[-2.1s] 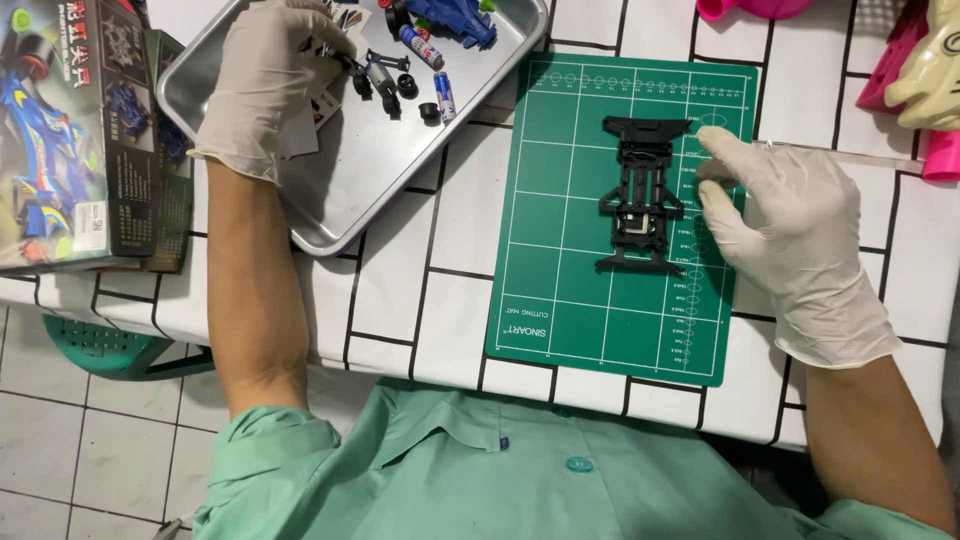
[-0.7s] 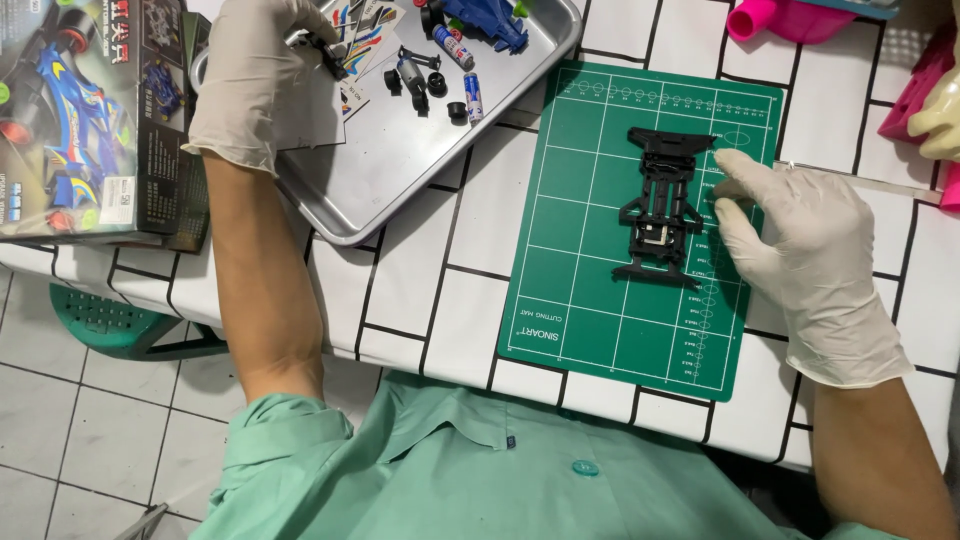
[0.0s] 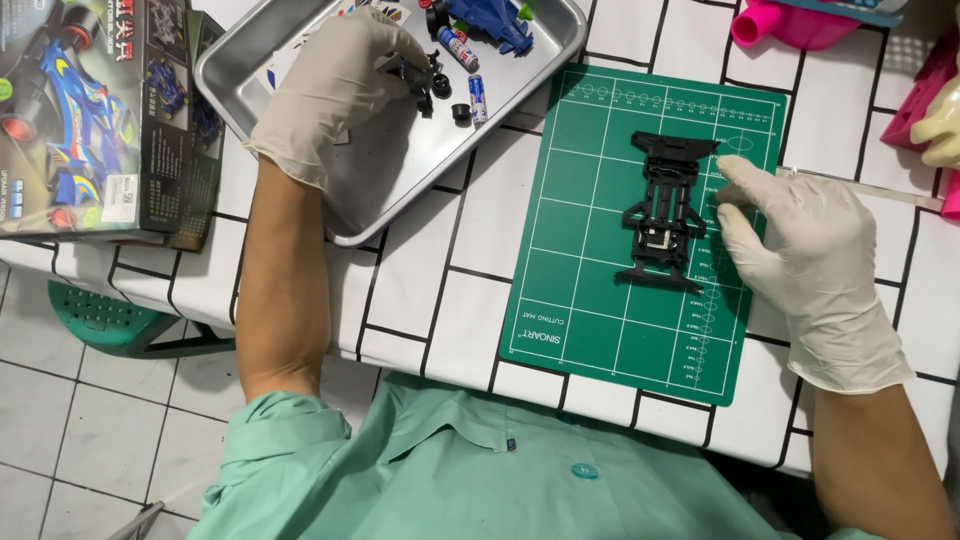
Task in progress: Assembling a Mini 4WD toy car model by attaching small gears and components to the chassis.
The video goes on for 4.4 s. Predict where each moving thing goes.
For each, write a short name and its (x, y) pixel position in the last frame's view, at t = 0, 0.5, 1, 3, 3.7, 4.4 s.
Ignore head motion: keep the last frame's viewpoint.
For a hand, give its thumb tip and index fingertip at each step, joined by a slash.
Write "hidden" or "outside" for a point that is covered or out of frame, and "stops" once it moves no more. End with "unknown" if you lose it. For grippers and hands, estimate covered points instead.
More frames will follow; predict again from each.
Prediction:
small black shaft piece: (432, 62) (432, 62) hidden hidden (695, 209) hidden
small silver motor: (418, 87) (401, 91) hidden hidden (398, 92) (398, 92)
blue toy car body shell: (490, 21) (490, 21) (491, 17) hidden (424, 57) (424, 57)
left hand: (401, 93)/(429, 65) (357, 99)/(387, 76) (450, 63)/(469, 14) (552, 46)/(562, 36) (683, 218)/(721, 168) (658, 158)/(665, 139)
right hand: (733, 195)/(725, 164) (731, 195)/(723, 164) (731, 197)/(724, 164) (732, 197)/(740, 163) (700, 212)/(724, 165) (706, 155)/(711, 112)

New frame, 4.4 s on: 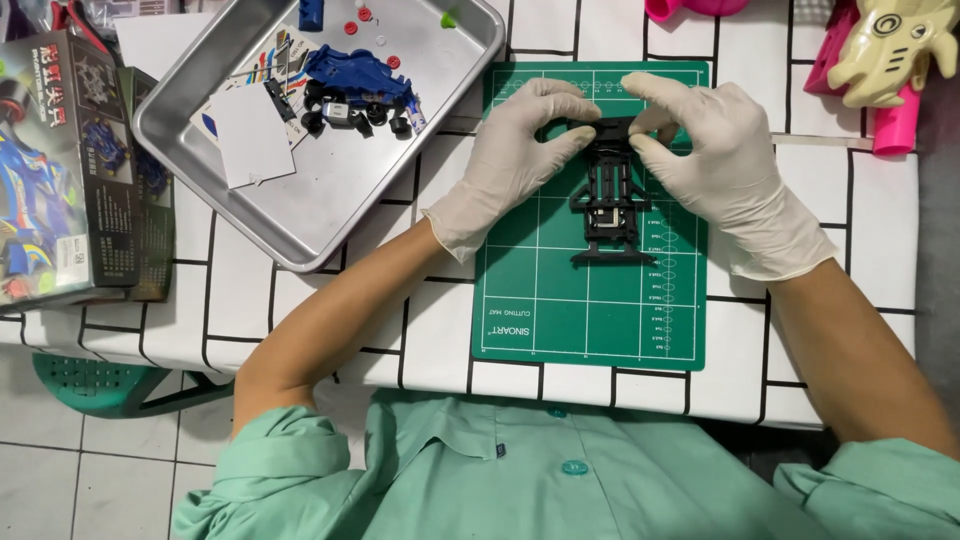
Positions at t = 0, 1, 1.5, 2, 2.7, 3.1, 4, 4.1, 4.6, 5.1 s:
left hand: (594, 135)/(596, 115) (590, 158)/(606, 109) (587, 158)/(594, 90) (589, 160)/(598, 95) (594, 141)/(595, 100) (588, 139)/(595, 98) (593, 142)/(599, 94) (593, 141)/(600, 95) (561, 64)/(565, 38) (286, 59)/(281, 51)
right hand: (639, 125)/(632, 82) (620, 108)/(589, 94) (614, 119)/(586, 104) (624, 131)/(595, 100) (618, 146)/(581, 94) (624, 142)/(580, 88) (626, 138)/(594, 83) (627, 137)/(595, 82) (672, 107)/(642, 41) (686, 95)/(667, 34)

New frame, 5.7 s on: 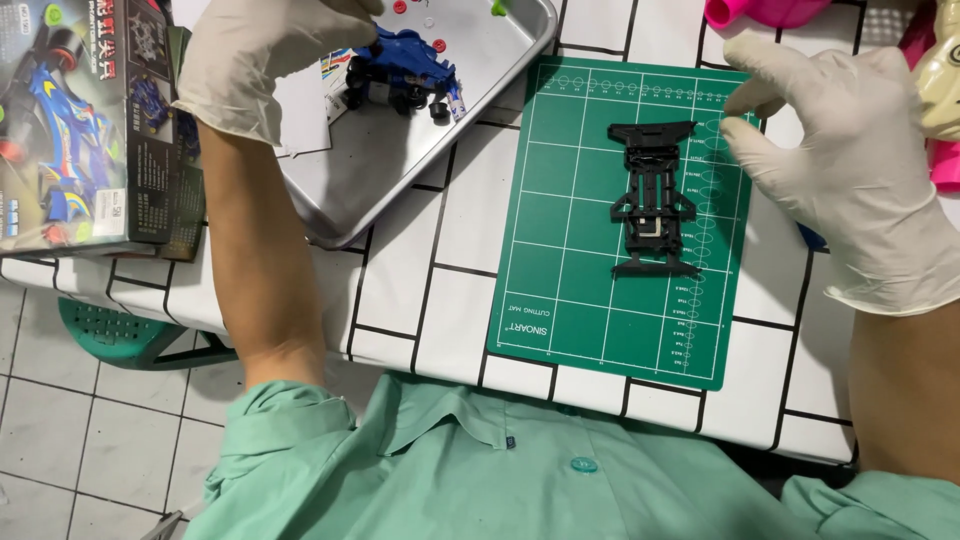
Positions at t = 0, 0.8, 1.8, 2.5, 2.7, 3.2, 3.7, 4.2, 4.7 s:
flat black plastic cover piece: hidden (629, 140) (689, 118) (654, 143) (650, 141) stops
right hand: (736, 112)/(727, 47) (660, 132)/(679, 118) (711, 117)/(726, 98) (677, 144)/(673, 130) (678, 150)/(670, 138) (675, 154)/(671, 140) (671, 152)/(669, 139) stops

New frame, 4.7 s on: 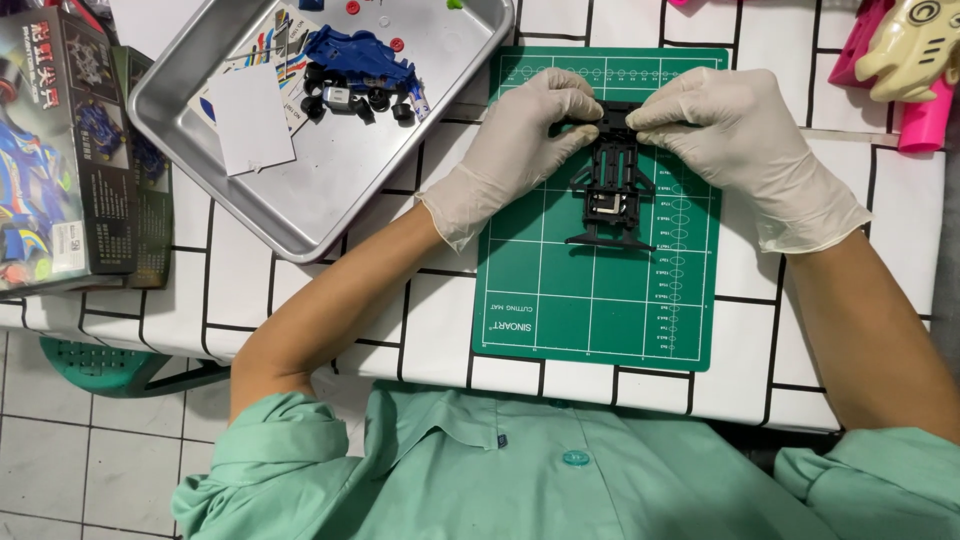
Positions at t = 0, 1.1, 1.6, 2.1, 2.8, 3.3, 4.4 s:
left hand: (597, 136)/(598, 119) (597, 137)/(600, 125) (597, 140)/(597, 124) (591, 138)/(599, 114) (588, 138)/(594, 117) (589, 138)/(596, 113) (346, 91)/(367, 67)
right hand: (633, 138)/(631, 121) (631, 131)/(627, 121) (632, 135)/(625, 125) (629, 130)/(630, 115) (622, 135)/(620, 110) (627, 129)/(622, 110) (739, 100)/(721, 84)

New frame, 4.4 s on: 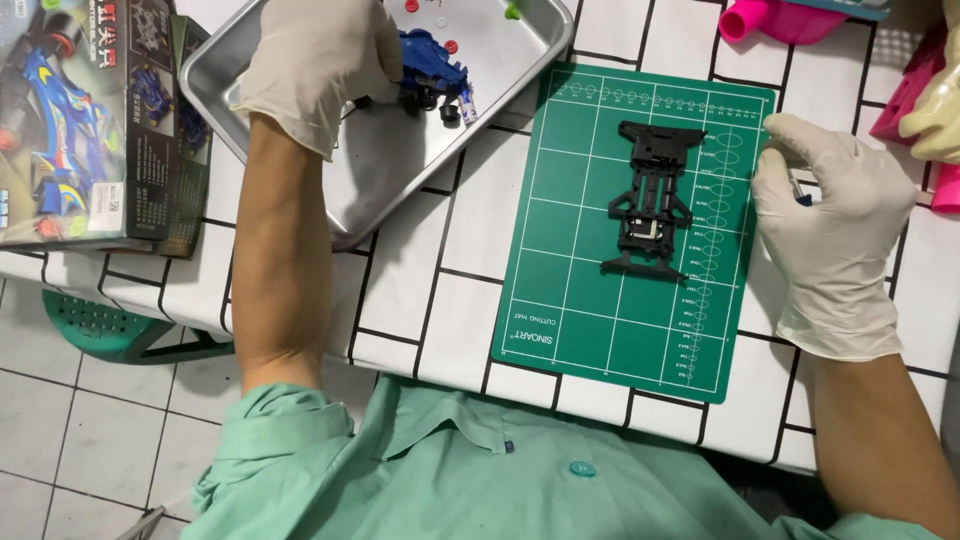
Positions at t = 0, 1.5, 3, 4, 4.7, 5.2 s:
small silver motor: hidden (581, 99) (715, 184) (710, 187) (713, 185) (720, 186)
left hand: (397, 87)/(420, 66) (576, 97)/(595, 103) (701, 178)/(729, 114) unknown
right hand: (784, 142)/(769, 125) (749, 160)/(739, 141) (720, 193)/(711, 161) (697, 208)/(699, 167) (703, 207)/(699, 162) (701, 201)/(716, 158)

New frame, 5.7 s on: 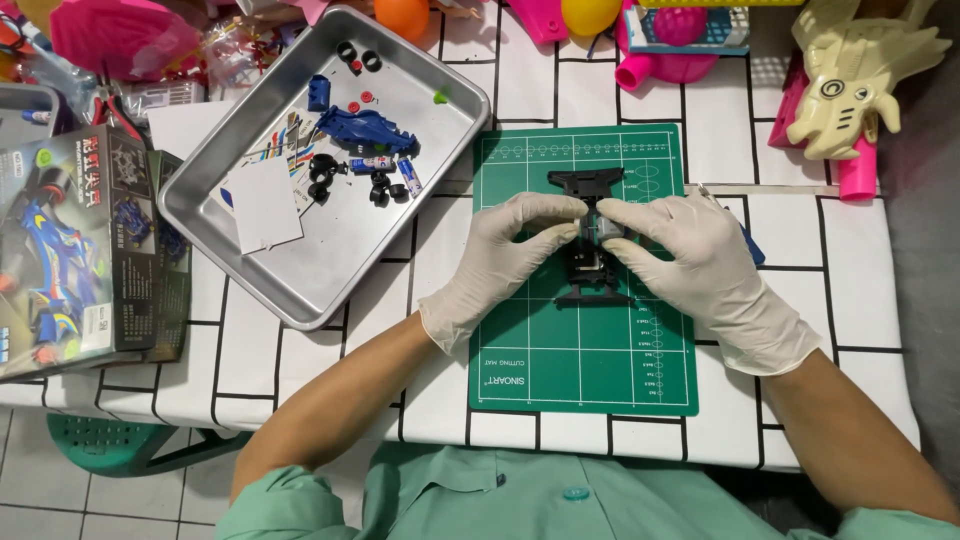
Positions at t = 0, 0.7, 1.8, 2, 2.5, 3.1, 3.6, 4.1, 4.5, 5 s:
small silver motor: (606, 228) (602, 230) (590, 253) (589, 253) (587, 256) (584, 256) (584, 257) (586, 254) (581, 261) (578, 264)
left hand: (582, 228)/(582, 202) (582, 234)/(582, 213) (586, 267)/(581, 245) (583, 269)/(578, 247) (579, 270)/(575, 249) (578, 269)/(575, 249) (578, 268)/(574, 252) (585, 267)/(580, 234) (587, 280)/(596, 227) (579, 277)/(590, 233)
right hand: (613, 237)/(602, 200) (605, 236)/(596, 200) (600, 250)/(587, 223) (600, 249)/(587, 227) (596, 246)/(581, 227) (595, 242)/(579, 224) (598, 240)/(576, 225) (599, 237)/(576, 221) (591, 246)/(579, 235) (594, 243)/(578, 238)

